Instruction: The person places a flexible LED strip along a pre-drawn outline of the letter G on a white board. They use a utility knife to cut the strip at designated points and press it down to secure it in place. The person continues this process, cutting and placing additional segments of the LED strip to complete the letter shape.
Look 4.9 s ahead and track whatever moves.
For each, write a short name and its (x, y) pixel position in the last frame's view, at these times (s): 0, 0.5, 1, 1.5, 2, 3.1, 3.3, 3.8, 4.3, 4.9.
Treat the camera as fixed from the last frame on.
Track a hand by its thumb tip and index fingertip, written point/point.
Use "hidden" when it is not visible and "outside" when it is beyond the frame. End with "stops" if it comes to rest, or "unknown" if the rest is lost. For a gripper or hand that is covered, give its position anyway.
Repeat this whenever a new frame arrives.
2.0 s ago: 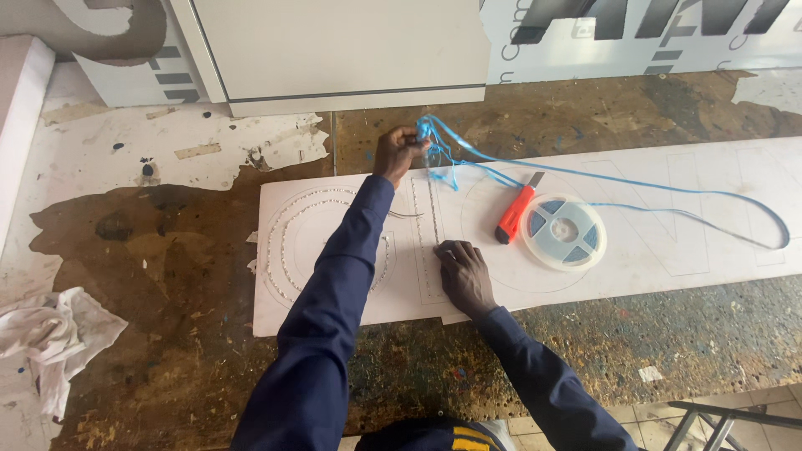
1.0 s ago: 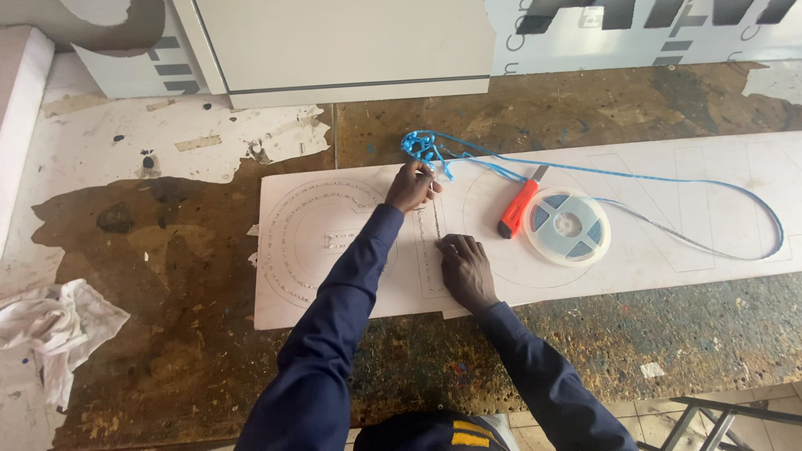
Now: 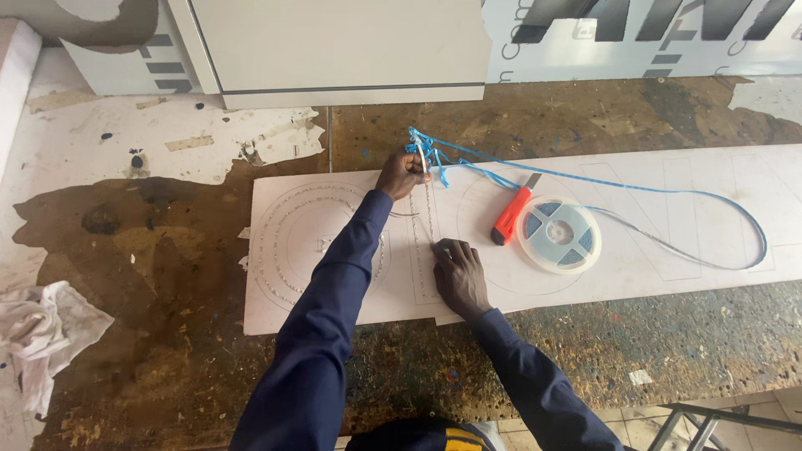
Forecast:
red utility knife: (513, 213) (513, 213) (513, 213) (513, 213) (513, 213) (513, 213) (513, 213) (518, 205) (511, 208) (475, 203)
flexible LED strip: (429, 205) (426, 205) (426, 198) (426, 191) (426, 166) (430, 169) (430, 170) (426, 170) stops
left hand: (433, 179)/(431, 165) (429, 175)/(429, 163) (429, 174)/(427, 162) (429, 175)/(425, 165) (425, 174)/(427, 164) (426, 168)/(437, 171) (425, 173)/(428, 171) (419, 170)/(422, 171) stops
right hand: (439, 264)/(432, 249) (427, 260)/(430, 240) (420, 259)/(431, 229) (418, 242)/(425, 212) (413, 214)/(423, 188) (410, 199)/(424, 176) (409, 201)/(425, 178) (497, 211)/(518, 189) (520, 214)/(534, 194) (477, 225)/(479, 191)

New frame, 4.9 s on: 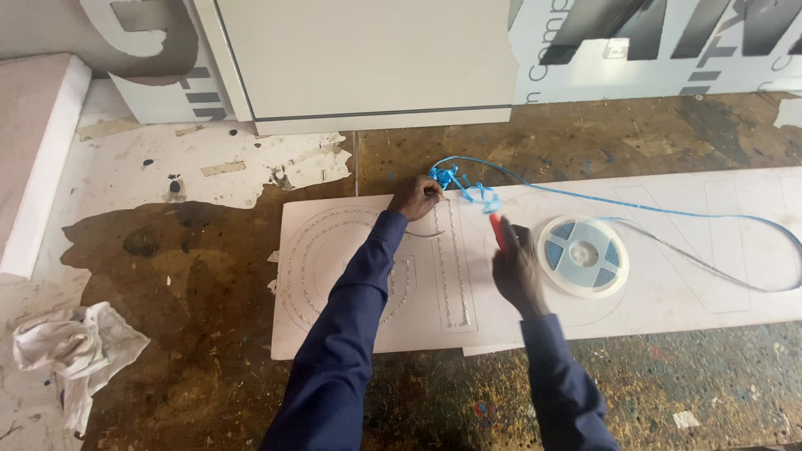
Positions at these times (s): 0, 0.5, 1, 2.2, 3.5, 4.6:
red utility knife: (499, 232) (510, 239) (450, 235) (443, 238) (486, 233) (502, 221)
flexible LED strip: (444, 195) (444, 197) (440, 197) (440, 200) (444, 190) (461, 193)
tangled blue backing tape: (451, 180) (452, 183) (452, 183) (453, 186) (459, 185) (432, 175)
left hand: (439, 197)/(443, 194) (437, 197)/(440, 198) (440, 196)/(441, 197) (439, 198)/(440, 199) (452, 198)/(443, 182) (473, 204)/(472, 171)
right hand: (501, 252)/(502, 217) (500, 247)/(516, 211) (443, 242)/(455, 215) (437, 244)/(448, 214) (480, 238)/(502, 216) (494, 224)/(500, 207)

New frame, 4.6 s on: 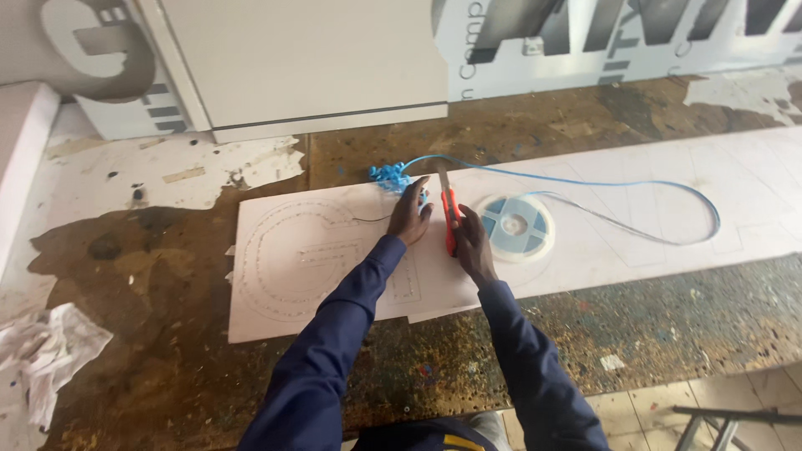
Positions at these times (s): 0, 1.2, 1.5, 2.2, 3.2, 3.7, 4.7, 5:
red utility knife: (450, 214) (596, 192) (629, 189) stops
flexible LED strip: (421, 194) (448, 209) (468, 209) (498, 206) (508, 182) (474, 154) (467, 244) (441, 236)
tangled blue backing tape: (392, 178) (384, 183) (407, 181) (440, 180) (443, 183) (468, 202) (497, 196) (497, 196)
left hand: (433, 204)/(430, 173) (449, 218)/(459, 198) (469, 211)/(477, 191) (497, 205)/(499, 192) (518, 194)/(498, 159) (438, 142)/(419, 130) (462, 190)/(457, 184) (439, 215)/(438, 212)
right hand: (452, 221)/(458, 205) (584, 209)/(600, 192) (503, 218)/(502, 204) (496, 225)/(496, 221) (505, 218)/(500, 215) (610, 226)/(610, 220) (468, 230)/(465, 203) (444, 249)/(441, 226)

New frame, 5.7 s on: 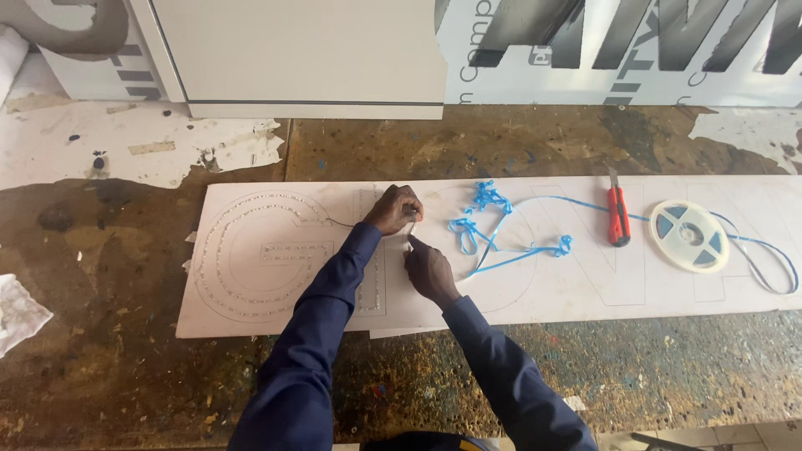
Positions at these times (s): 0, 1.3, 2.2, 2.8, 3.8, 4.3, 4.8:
flexible LED strip: (411, 233) (415, 240) (415, 241) (415, 241) (417, 250) (417, 255) (418, 258)
left hand: (422, 219)/(422, 215) (420, 226)/(423, 219) (418, 237)/(424, 219) (419, 242)/(424, 217) (427, 267)/(425, 216) (425, 249)/(425, 215) (423, 248)/(425, 218)
right hand: (408, 252)/(410, 237) (414, 258)/(414, 240) (422, 269)/(412, 247) (423, 278)/(414, 257) (435, 289)/(418, 274) stops

